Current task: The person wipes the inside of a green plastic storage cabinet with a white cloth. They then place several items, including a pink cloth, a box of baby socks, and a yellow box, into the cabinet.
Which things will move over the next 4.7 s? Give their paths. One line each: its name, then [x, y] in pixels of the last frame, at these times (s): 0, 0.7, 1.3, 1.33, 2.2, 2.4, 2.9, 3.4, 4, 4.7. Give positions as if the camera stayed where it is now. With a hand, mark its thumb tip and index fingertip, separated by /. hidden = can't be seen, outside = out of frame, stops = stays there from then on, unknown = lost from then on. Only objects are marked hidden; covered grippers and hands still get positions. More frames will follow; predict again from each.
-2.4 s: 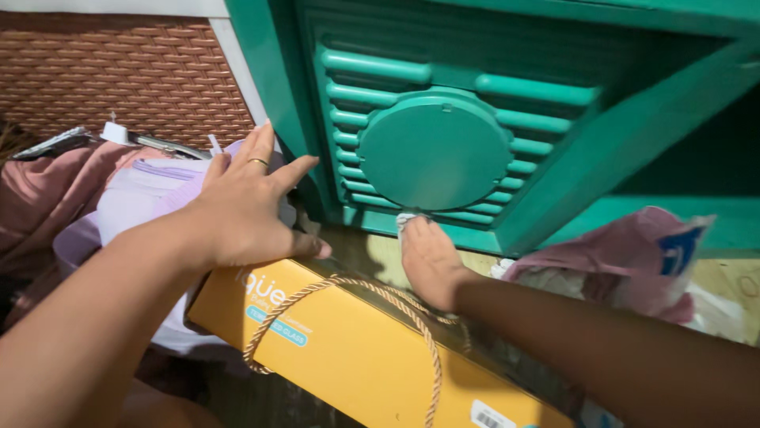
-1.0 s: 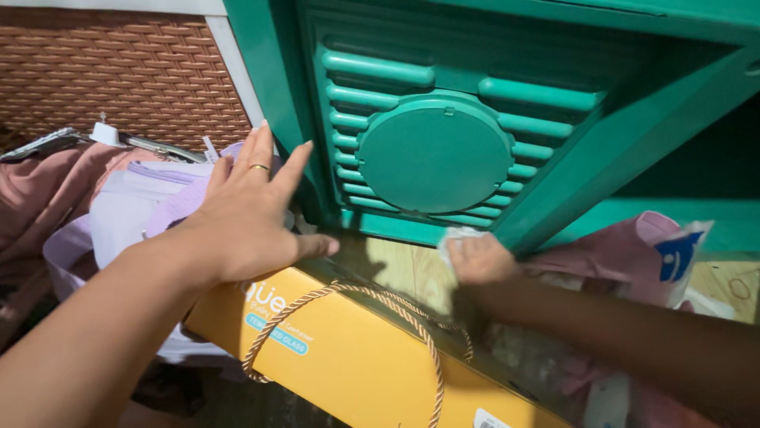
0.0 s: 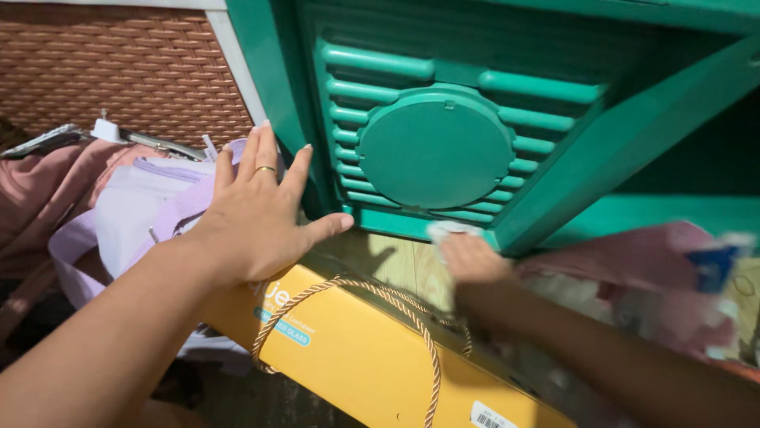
white wiping cloth: [449, 232] [388, 224] [476, 240] [475, 239] [473, 245] [477, 242] [345, 211] [380, 225] [417, 118] [333, 78]
left hand: [346, 221]/[302, 142] [344, 230]/[305, 143] [340, 234]/[305, 147] [340, 234]/[305, 147] [338, 238]/[303, 152] [339, 239]/[305, 155] [330, 247]/[293, 171] [327, 239]/[293, 167] [324, 240]/[291, 165] [320, 240]/[287, 160]
right hand: [453, 277]/[438, 235] [411, 258]/[388, 230] [486, 282]/[481, 252] [482, 280]/[479, 250] [474, 281]/[481, 240] [468, 283]/[471, 244] [361, 254]/[348, 227] [389, 247]/[383, 238] [433, 128]/[415, 104] [378, 174]/[340, 96]

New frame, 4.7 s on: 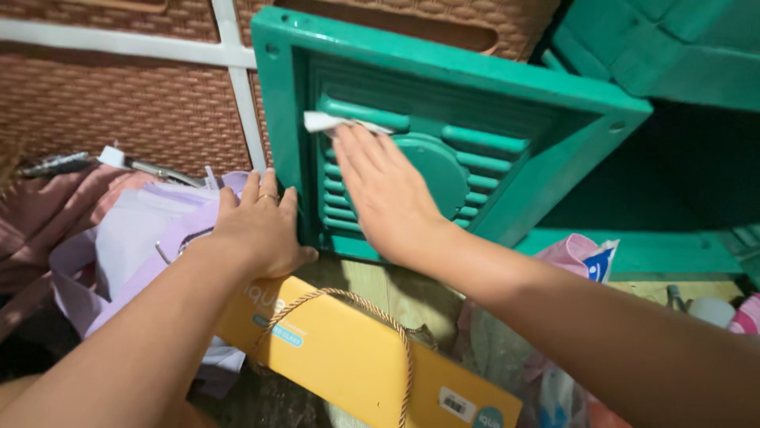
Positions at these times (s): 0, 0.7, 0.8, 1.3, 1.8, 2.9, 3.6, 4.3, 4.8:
white wiping cloth: [338, 124] [372, 143] [406, 147] [399, 143] [412, 135] [510, 169] [461, 230] [494, 181] [492, 188]
right hand: [370, 199]/[344, 138] [409, 204]/[378, 152] [440, 218]/[407, 162] [425, 213]/[396, 161] [422, 212]/[402, 155] [470, 242]/[490, 170] [434, 262]/[469, 204] [461, 244]/[474, 179] [482, 255]/[476, 184]

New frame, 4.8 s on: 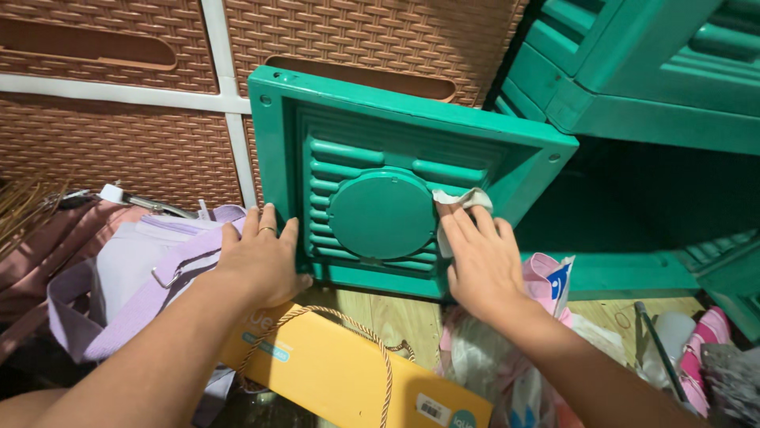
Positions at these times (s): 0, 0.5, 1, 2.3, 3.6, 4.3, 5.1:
white wiping cloth: [460, 204] [465, 208] [466, 243] [420, 158] [331, 140] [440, 187] [450, 206]
right hand: [456, 265]/[445, 202] [456, 267]/[448, 206] [471, 236]/[464, 218] [423, 220]/[413, 164] [361, 215]/[331, 154] [451, 252]/[438, 191] [452, 261]/[440, 214]

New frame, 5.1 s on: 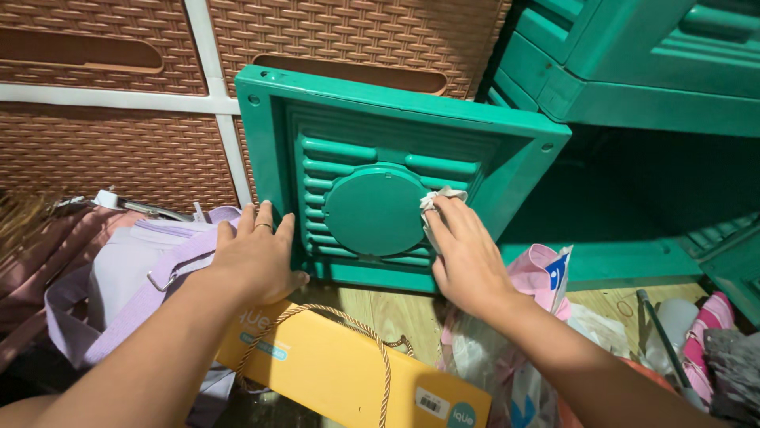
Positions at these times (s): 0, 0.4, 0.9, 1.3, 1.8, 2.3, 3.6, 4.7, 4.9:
white wiping cloth: [439, 201] [433, 229] [465, 184] [428, 259] [468, 190] [428, 243] [452, 209] [324, 199] [325, 222]
right hand: [443, 255]/[429, 209] [439, 249]/[447, 206] [455, 210]/[484, 156] [421, 282]/[446, 234] [457, 203]/[496, 151] [416, 267]/[455, 220] [437, 214]/[475, 179] [319, 252]/[305, 219] [323, 271]/[311, 241]

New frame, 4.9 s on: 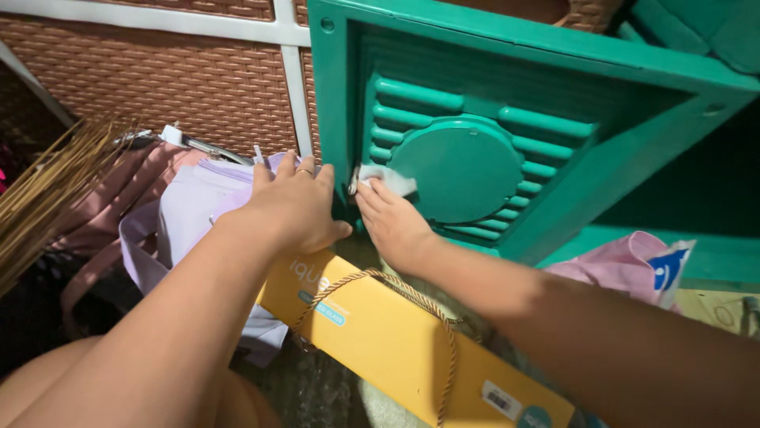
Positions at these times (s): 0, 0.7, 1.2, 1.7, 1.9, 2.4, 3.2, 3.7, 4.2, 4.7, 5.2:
white wiping cloth: [382, 180] [386, 215] [492, 247] [501, 259] [505, 271] [489, 268] outside outside outside outside outside
left hand: [345, 230]/[324, 165] [346, 233]/[327, 165] [347, 237]/[331, 167] [350, 242]/[334, 174] [351, 243]/[335, 175] [351, 243]/[335, 175] [344, 225]/[330, 157] [337, 208]/[319, 130] [334, 203]/[312, 124] [360, 207]/[349, 130] [642, 248]/[629, 188]
right hand: [376, 234]/[365, 200] [382, 259]/[374, 231] [471, 293]/[457, 240] [457, 296]/[482, 251] [462, 298]/[486, 272] [471, 288]/[490, 256] [737, 7]/outside [352, 52]/[401, 9] [361, 69]/outside [672, 116]/[687, 33] outside

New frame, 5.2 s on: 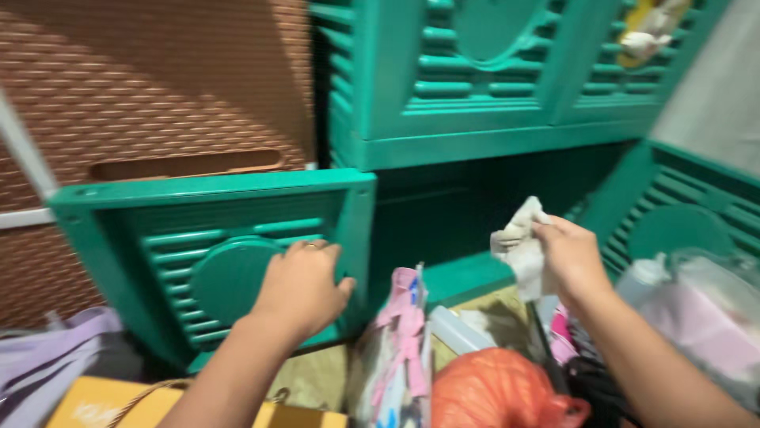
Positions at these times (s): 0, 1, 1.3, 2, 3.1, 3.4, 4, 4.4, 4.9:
white wiping cloth: [522, 246] [678, 314] [679, 319] [622, 380] [622, 380] [607, 384] [582, 391] [547, 339] [398, 366]
frosted plastic pouch of baby cloths: [705, 323] [705, 323] [705, 323] [718, 304] [607, 206] [463, 287] [436, 359] [425, 364] [432, 361]
left hand: [347, 287]/[334, 253] [494, 293]/[479, 280] [490, 283]/[466, 298] [473, 301]/[471, 294] [563, 203]/[544, 220] [493, 205]/[506, 251] [367, 348]/[382, 334] [351, 351]/[369, 338] [364, 338]/[375, 335]
right hand: [538, 227]/[528, 219] [669, 290]/[660, 286] [665, 293]/[658, 300] [676, 298]/[690, 288] [735, 182]/[732, 172] [547, 296]/[538, 282] [568, 350]/[552, 331] [555, 331]/[545, 326] [411, 399]/[408, 353]

